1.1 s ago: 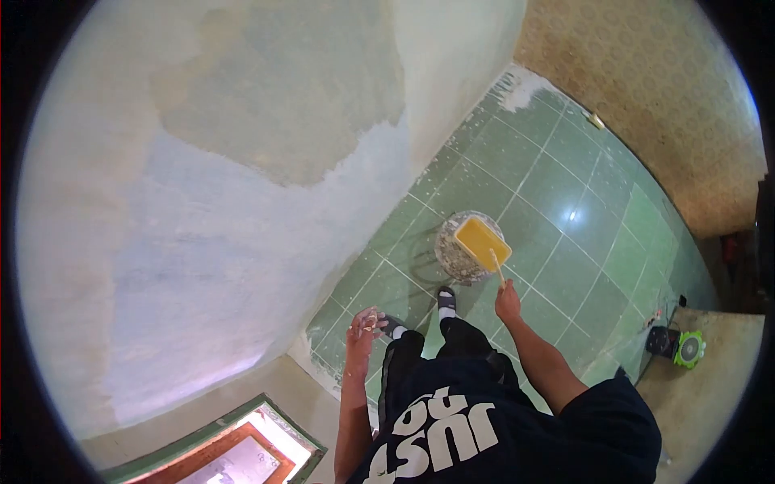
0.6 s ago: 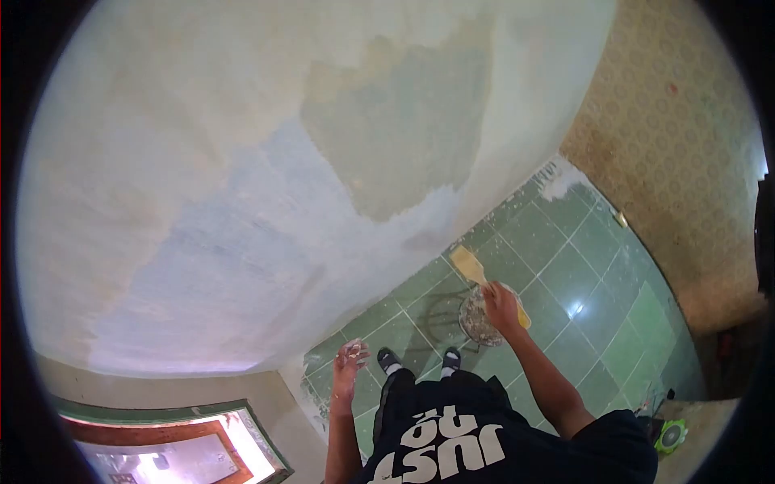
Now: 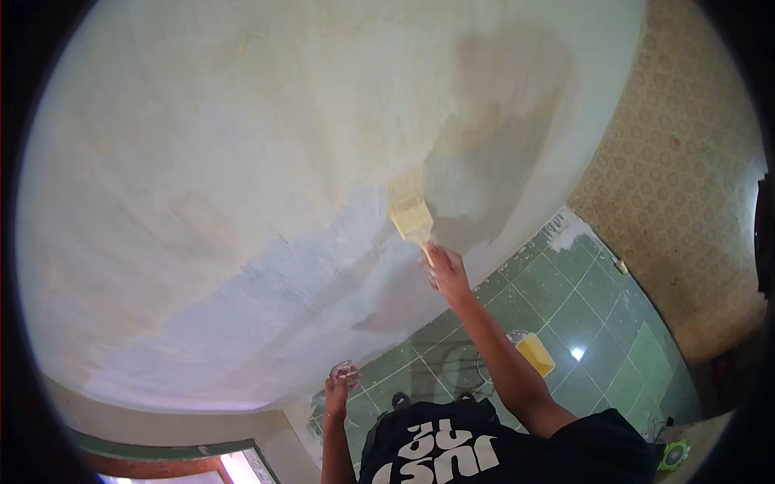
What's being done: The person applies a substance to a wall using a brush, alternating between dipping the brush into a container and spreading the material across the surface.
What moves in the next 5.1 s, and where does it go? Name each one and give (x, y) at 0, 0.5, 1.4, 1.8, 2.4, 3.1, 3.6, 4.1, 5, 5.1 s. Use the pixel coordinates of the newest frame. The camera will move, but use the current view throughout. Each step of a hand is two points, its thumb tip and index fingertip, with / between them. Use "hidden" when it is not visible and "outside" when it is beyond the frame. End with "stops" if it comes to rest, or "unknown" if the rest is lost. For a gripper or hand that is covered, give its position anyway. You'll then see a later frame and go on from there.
wide paint brush: (415, 225) (434, 196) (436, 250) (435, 234) (433, 270) (429, 294) (441, 264) (436, 281) (439, 268) (436, 277)
left hand: (346, 370)/(350, 362) (342, 357)/(347, 352) (341, 361)/(347, 355) (344, 363)/(349, 356) (342, 364)/(347, 358) (366, 357)/(369, 353) (389, 346)/(391, 345) (396, 344)/(396, 343) (403, 340)/(403, 339) (403, 340)/(403, 340)
right hand: (432, 245)/(424, 261) (461, 209)/(453, 232) (450, 260)/(451, 278) (449, 252)/(444, 271) (446, 279)/(447, 296) (437, 302)/(439, 316) (454, 278)/(451, 293) (447, 290)/(449, 302) (453, 279)/(453, 291) (446, 288)/(448, 299)

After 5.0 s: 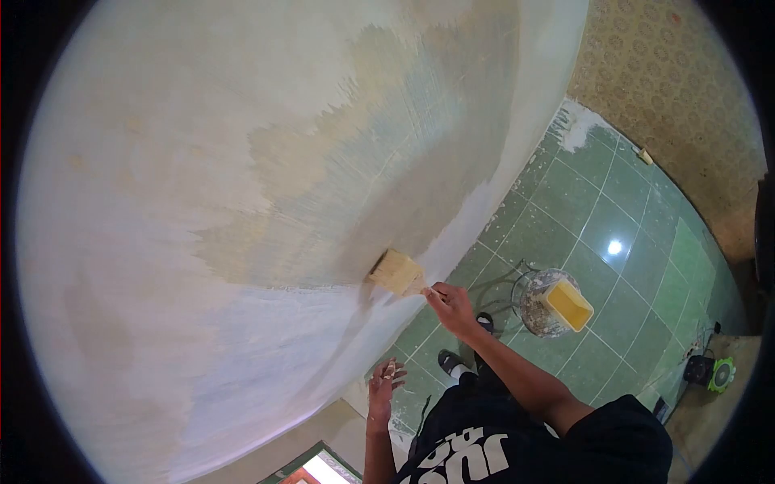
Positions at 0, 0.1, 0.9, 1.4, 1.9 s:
wide paint brush: (406, 277) (414, 275) (416, 278) (400, 279) (451, 297)
right hand: (427, 290)/(433, 300) (429, 286)/(437, 297) (429, 287)/(436, 295) (421, 296)/(428, 304) (464, 305)/(469, 315)

